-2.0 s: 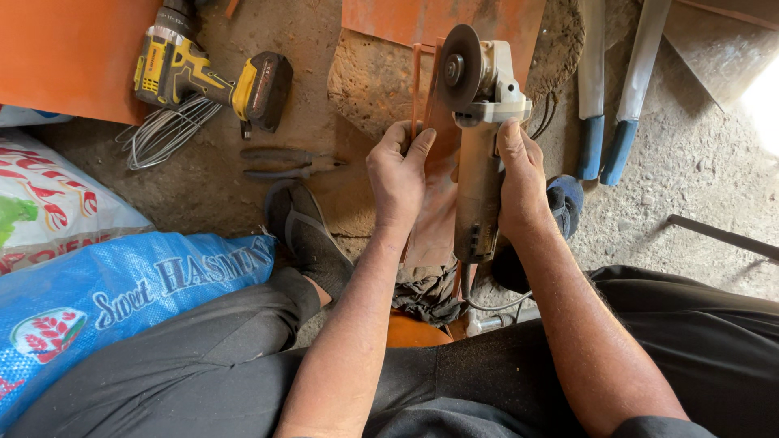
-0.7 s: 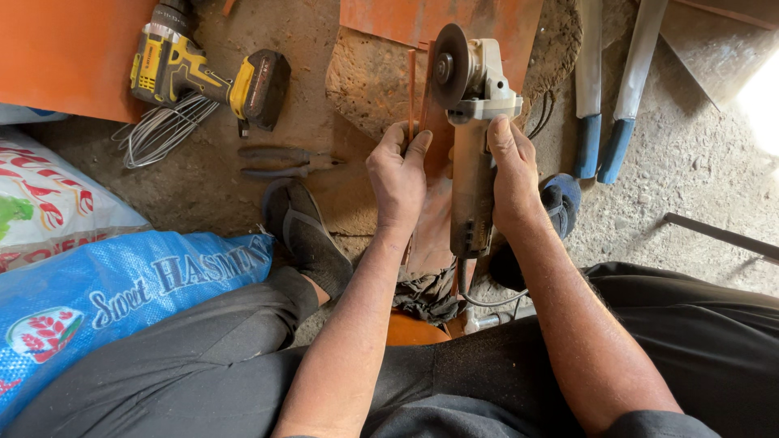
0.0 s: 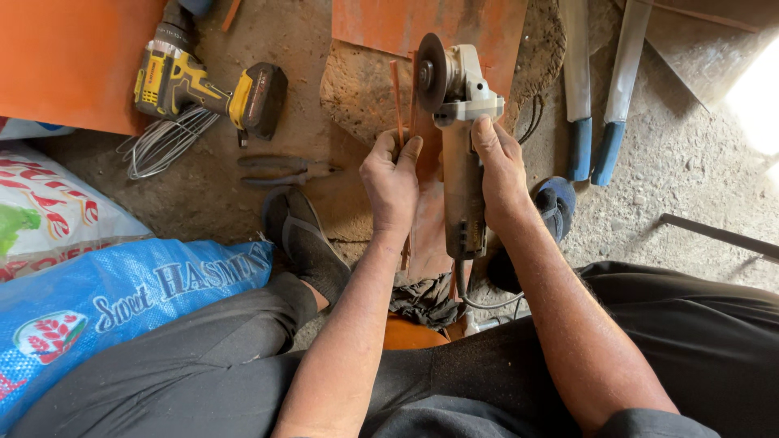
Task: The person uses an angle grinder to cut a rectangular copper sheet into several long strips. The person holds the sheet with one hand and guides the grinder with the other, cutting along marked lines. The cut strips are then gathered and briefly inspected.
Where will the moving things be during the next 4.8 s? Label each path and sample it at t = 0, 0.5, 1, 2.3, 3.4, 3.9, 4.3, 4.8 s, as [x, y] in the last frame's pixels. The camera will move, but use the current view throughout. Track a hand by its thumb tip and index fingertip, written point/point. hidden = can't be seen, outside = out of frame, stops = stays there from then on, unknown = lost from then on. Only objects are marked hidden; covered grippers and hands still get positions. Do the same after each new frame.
angle grinder: [463, 144] [529, 124] [659, 199] [573, 165] [573, 145] [626, 218] stops
thin straight copper strip: [402, 158] [384, 123] [408, 61] [388, 156] [405, 138] [425, 148] [459, 148] [461, 172]
thin straight copper strip: hidden hidden [411, 60] [429, 182] [420, 177] [437, 202] [498, 177] [485, 188]
left hand: [418, 138]/[415, 139] [402, 110]/[398, 117] [415, 44]/[414, 51] [379, 101]/[383, 99] [407, 95]/[407, 96] [409, 85]/[411, 91] [460, 88]/[461, 88] [464, 114]/[469, 116]
right hand: [484, 118]/[456, 129] [563, 114]/[520, 108] [673, 171]/[613, 148] [538, 145]/[544, 137] [531, 144]/[563, 140] [619, 117]/[616, 119] [522, 236]/[479, 214] [467, 228]/[454, 216]

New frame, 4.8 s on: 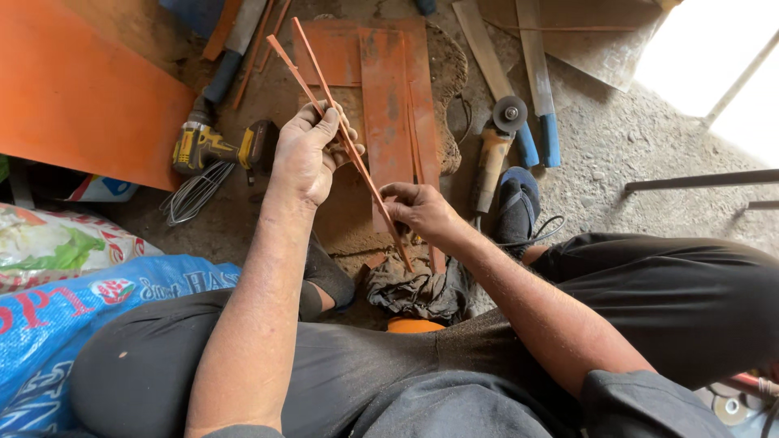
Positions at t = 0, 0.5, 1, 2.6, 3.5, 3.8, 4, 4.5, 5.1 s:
thin straight copper strip: [347, 148] [292, 103] [333, 133] hidden [375, 136] [359, 136] [352, 159] [367, 172] [352, 167]
thin straight copper strip: [349, 144] [541, 119] [585, 142] hidden hidden [580, 143] stops
thin straight copper strip: [564, 29] [564, 29] hidden [600, 34] [586, 109] [579, 142] stops
rectangular copper piece: [387, 128] [387, 128] [387, 128] [387, 128] [387, 128] [387, 128] [387, 128] [387, 128] [394, 108]
L-shaped copper sheet: [389, 36] [389, 36] [389, 36] [389, 36] [389, 36] [389, 36] [389, 36] [405, 27] [428, 26]
thin L-shaped copper offcut: [414, 140] [414, 140] [414, 140] [414, 140] [414, 140] [414, 140] [414, 140] [414, 140] [448, 120]
left hand: [330, 105]/[335, 107] [257, 65]/[266, 68] [320, 102]/[324, 95] [324, 165]/[332, 166] [371, 85]/[375, 76] [356, 106]/[357, 94] [352, 135]/[352, 126] [385, 157]/[381, 157] [367, 151]/[366, 149]
right hand: [385, 203]/[379, 201] [551, 154]/[548, 156] [590, 162]/[610, 158] [572, 44]/[568, 33] [549, 63]/[554, 63] [464, 119]/[462, 120] [448, 165]/[459, 163] [436, 175]/[435, 172] [451, 163]/[448, 161]

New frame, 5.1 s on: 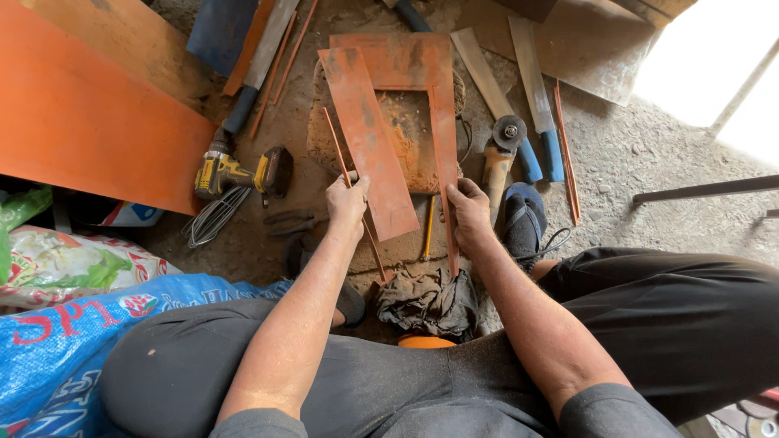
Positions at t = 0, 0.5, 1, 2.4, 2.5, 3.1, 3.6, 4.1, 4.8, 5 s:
thin straight copper strip: [353, 195] [355, 197] [360, 132] [343, 124] [341, 126] [312, 133] [362, 148] [406, 155] [394, 163] [378, 150]
rectangular copper piece: [368, 144] [377, 187] stops
L-shaped copper sheet: [411, 61] [457, 42] outside [305, 47] [304, 49] [331, 41] [407, 74] [426, 65] [424, 65] [431, 65]
thin L-shaped copper offcut: [436, 146] [466, 133] [439, 119] [378, 160] [379, 158] [387, 161] [401, 211] [420, 197] [361, 276] [383, 253]
left hand: [367, 178]/[366, 177] [364, 179]/[364, 181] [379, 128]/[376, 122] [381, 110]/[379, 106] [376, 108]/[376, 105] [329, 98]/[341, 109] [387, 125]/[391, 146] [420, 134]/[408, 151] [406, 127]/[393, 108] [386, 121]/[376, 111]
right hand: [449, 185]/[447, 183] [466, 180]/[464, 176] [453, 191]/[448, 182] [434, 204]/[430, 201] [434, 203]/[429, 200] [438, 201]/[431, 197] [452, 173]/[449, 149] [484, 164]/[476, 142] [492, 162]/[481, 137] [498, 161]/[485, 134]

